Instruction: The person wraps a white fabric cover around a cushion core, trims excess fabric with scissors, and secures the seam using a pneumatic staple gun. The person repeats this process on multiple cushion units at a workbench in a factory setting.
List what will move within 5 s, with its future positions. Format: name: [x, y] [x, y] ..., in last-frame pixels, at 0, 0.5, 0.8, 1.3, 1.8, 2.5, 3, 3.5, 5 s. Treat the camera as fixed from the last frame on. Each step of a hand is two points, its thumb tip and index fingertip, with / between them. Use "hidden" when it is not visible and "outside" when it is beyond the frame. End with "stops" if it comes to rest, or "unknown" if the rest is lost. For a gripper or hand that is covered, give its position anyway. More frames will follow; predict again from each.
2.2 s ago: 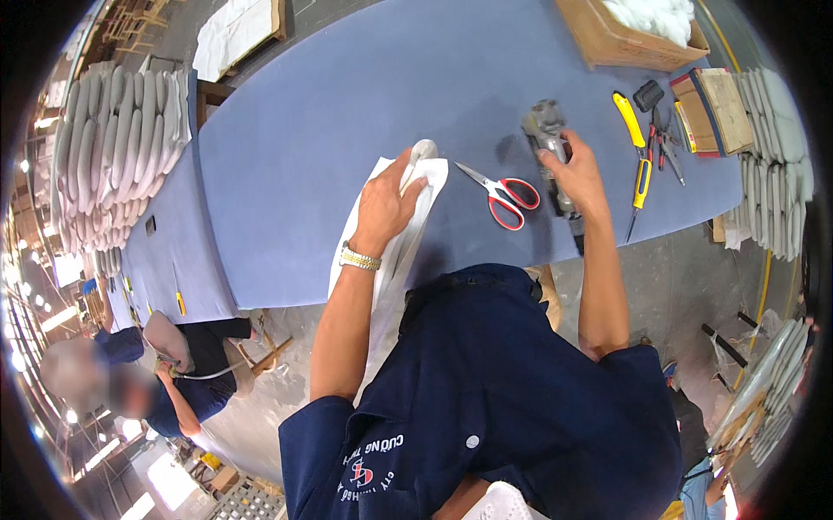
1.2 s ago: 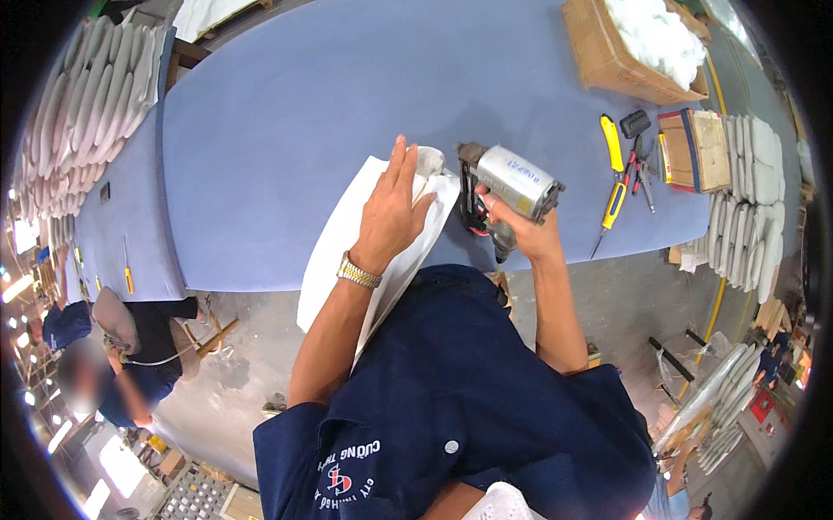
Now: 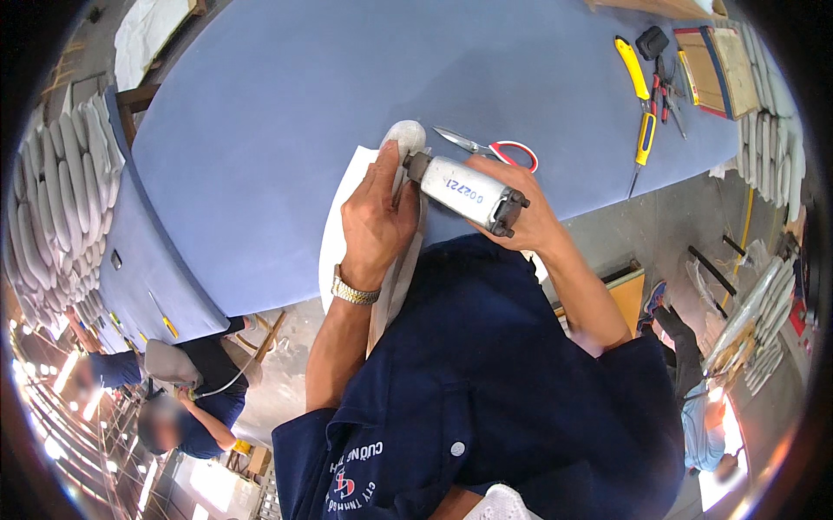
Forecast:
white fabric-covered cushion: [377, 234] [379, 228] [380, 232] [372, 232] [381, 225] [413, 230] [415, 225] [353, 182] [321, 163]
silver pneumatic staple gun: [465, 192] [462, 187] [464, 197] [457, 179] [560, 102] [559, 132] stops
red and white scissors: [492, 151] [492, 151] [492, 151] [492, 151] [492, 151] [486, 88] [509, 56] stops
left hand: [405, 181]/[395, 137] [407, 178]/[395, 132] [405, 185]/[393, 136] [403, 178]/[389, 134] [436, 176]/[408, 132] [310, 289]/[307, 285] [373, 290]/[384, 273] [343, 237]/[353, 218] [337, 271]/[313, 257]
right hand: [462, 215]/[463, 181] [467, 215]/[462, 177] [458, 222]/[451, 181] [461, 209]/[456, 173] [548, 121]/[562, 90] [513, 95]/[498, 68] [448, 67]/[432, 77] [416, 82]/[395, 50] [313, 276]/[324, 261]

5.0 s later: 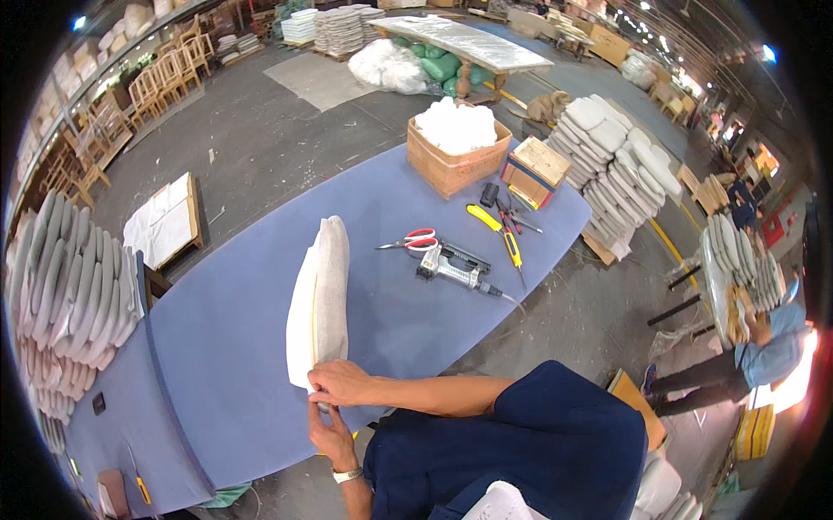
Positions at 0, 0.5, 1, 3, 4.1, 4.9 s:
white fabric-covered cushion: [320, 305] [309, 307] [294, 310] [324, 324] [308, 335] [312, 332]
silver pneumatic staple gun: [456, 266] [456, 266] [456, 266] [456, 266] [361, 372] [355, 382]
left hand: [332, 404]/[312, 395] [331, 401]/[309, 388] [325, 387]/[303, 375] [333, 408]/[314, 403] [337, 382]/[315, 378] [346, 392]/[320, 379]
right hand: [313, 400]/[321, 388] [305, 383]/[315, 379] [304, 376]/[315, 373] [405, 315]/[399, 307] [375, 377]/[370, 367] [377, 389]/[364, 377]

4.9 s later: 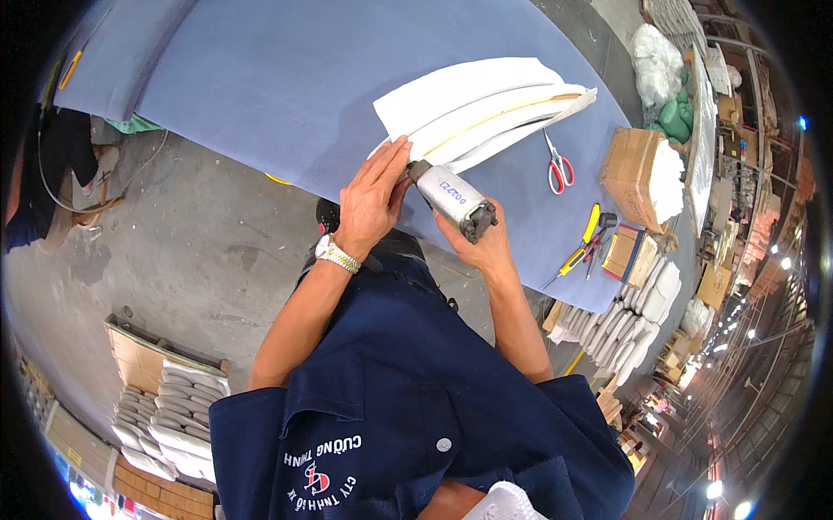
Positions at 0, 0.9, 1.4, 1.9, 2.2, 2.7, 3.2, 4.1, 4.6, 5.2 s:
white fabric-covered cushion: [482, 114] [478, 107] [475, 121] [474, 141] [483, 162] [452, 162] [458, 139] [453, 129] [467, 124] [449, 146]
silver pneumatic staple gun: [452, 201] [447, 205] [445, 216] [516, 245] [527, 237] [535, 226] stops
left hand: [402, 179]/[411, 143] [403, 174]/[410, 134] [408, 187]/[416, 148] [429, 202]/[393, 148] [423, 227]/[405, 177] [384, 204]/[362, 190] [381, 137]/[376, 151] [448, 179]/[425, 140] [446, 188]/[430, 133] [533, 99]/[526, 59]
right hand: [437, 220]/[442, 195] [432, 215]/[438, 197] [430, 226]/[436, 209] [504, 252]/[523, 239] [538, 213]/[541, 204] [520, 164]/[517, 167] [541, 146]/[536, 145] [482, 132]/[477, 124] [497, 112]/[467, 122] [490, 120]/[456, 135]

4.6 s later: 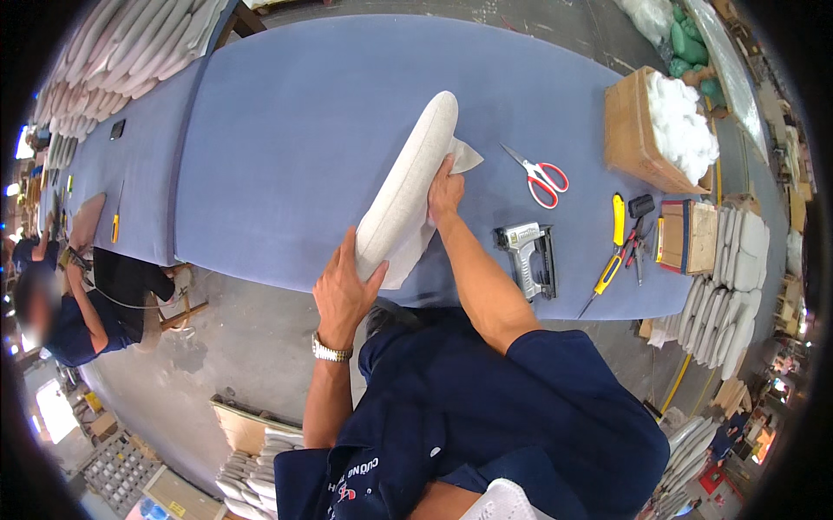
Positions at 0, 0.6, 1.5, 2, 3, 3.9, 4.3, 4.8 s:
white fabric-covered cushion: [407, 188] [397, 218] [413, 198] [390, 191] [378, 179] [372, 241] [348, 241] [355, 226]
left hand: [385, 267]/[348, 227] [452, 130]/[428, 91] [362, 295]/[348, 243] [352, 257]/[345, 198] [345, 221]/[345, 169] [366, 269]/[371, 206] [455, 197]/[478, 176] [290, 119]/[546, 37]
right hand: [448, 154]/[434, 174] [445, 164]/[426, 192] [442, 212]/[439, 214] [421, 203]/[414, 211] [411, 190]/[409, 195] [445, 196]/[429, 206] [438, 198]/[425, 202] [440, 191]/[429, 194]

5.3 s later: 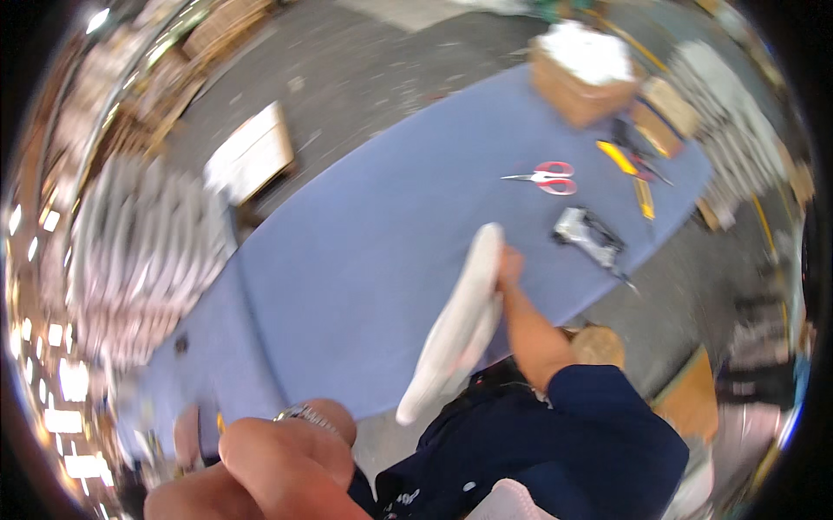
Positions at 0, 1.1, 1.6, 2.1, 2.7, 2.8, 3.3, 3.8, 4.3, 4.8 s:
white fabric-covered cushion: [456, 325] [424, 306] [421, 304] [429, 311] [430, 318] [429, 319] [421, 319] [426, 313] [424, 317] [412, 302]
right hand: [494, 245]/[492, 250] [454, 325]/[455, 328] [433, 349]/[446, 364] [442, 350]/[466, 365] [420, 351]/[451, 357] [418, 349]/[448, 360] [407, 343]/[432, 356] [416, 346]/[444, 357] [419, 354]/[450, 363] [407, 349]/[431, 355]

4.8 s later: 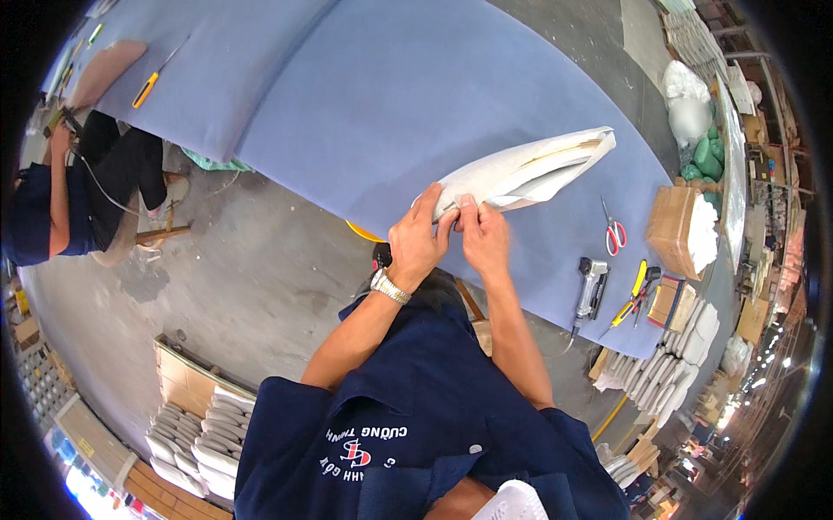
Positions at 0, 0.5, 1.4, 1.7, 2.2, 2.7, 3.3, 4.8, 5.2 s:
white fabric-covered cushion: [514, 175] [517, 140] [491, 124] [484, 121] [510, 169] [515, 175] [513, 175] [515, 161] [508, 149]
silver pneumatic staple gun: [590, 289] [590, 289] [590, 289] [590, 289] [580, 279] [560, 276] [512, 263] [489, 235] [484, 223]
left hand: [453, 214]/[437, 185] [413, 198]/[408, 173] [394, 174]/[394, 163] [392, 186]/[385, 169] [451, 219]/[431, 188] [469, 229]/[452, 191] [470, 237]/[461, 193] [450, 230]/[437, 177] [443, 217]/[427, 178]
right hand: [464, 198]/[460, 223] [418, 194]/[410, 198] [403, 178]/[399, 188] [406, 198]/[406, 207] [573, 282]/[593, 274] [545, 281]/[554, 264] [498, 278]/[505, 260] [479, 261]/[480, 228] [471, 243]/[472, 212]

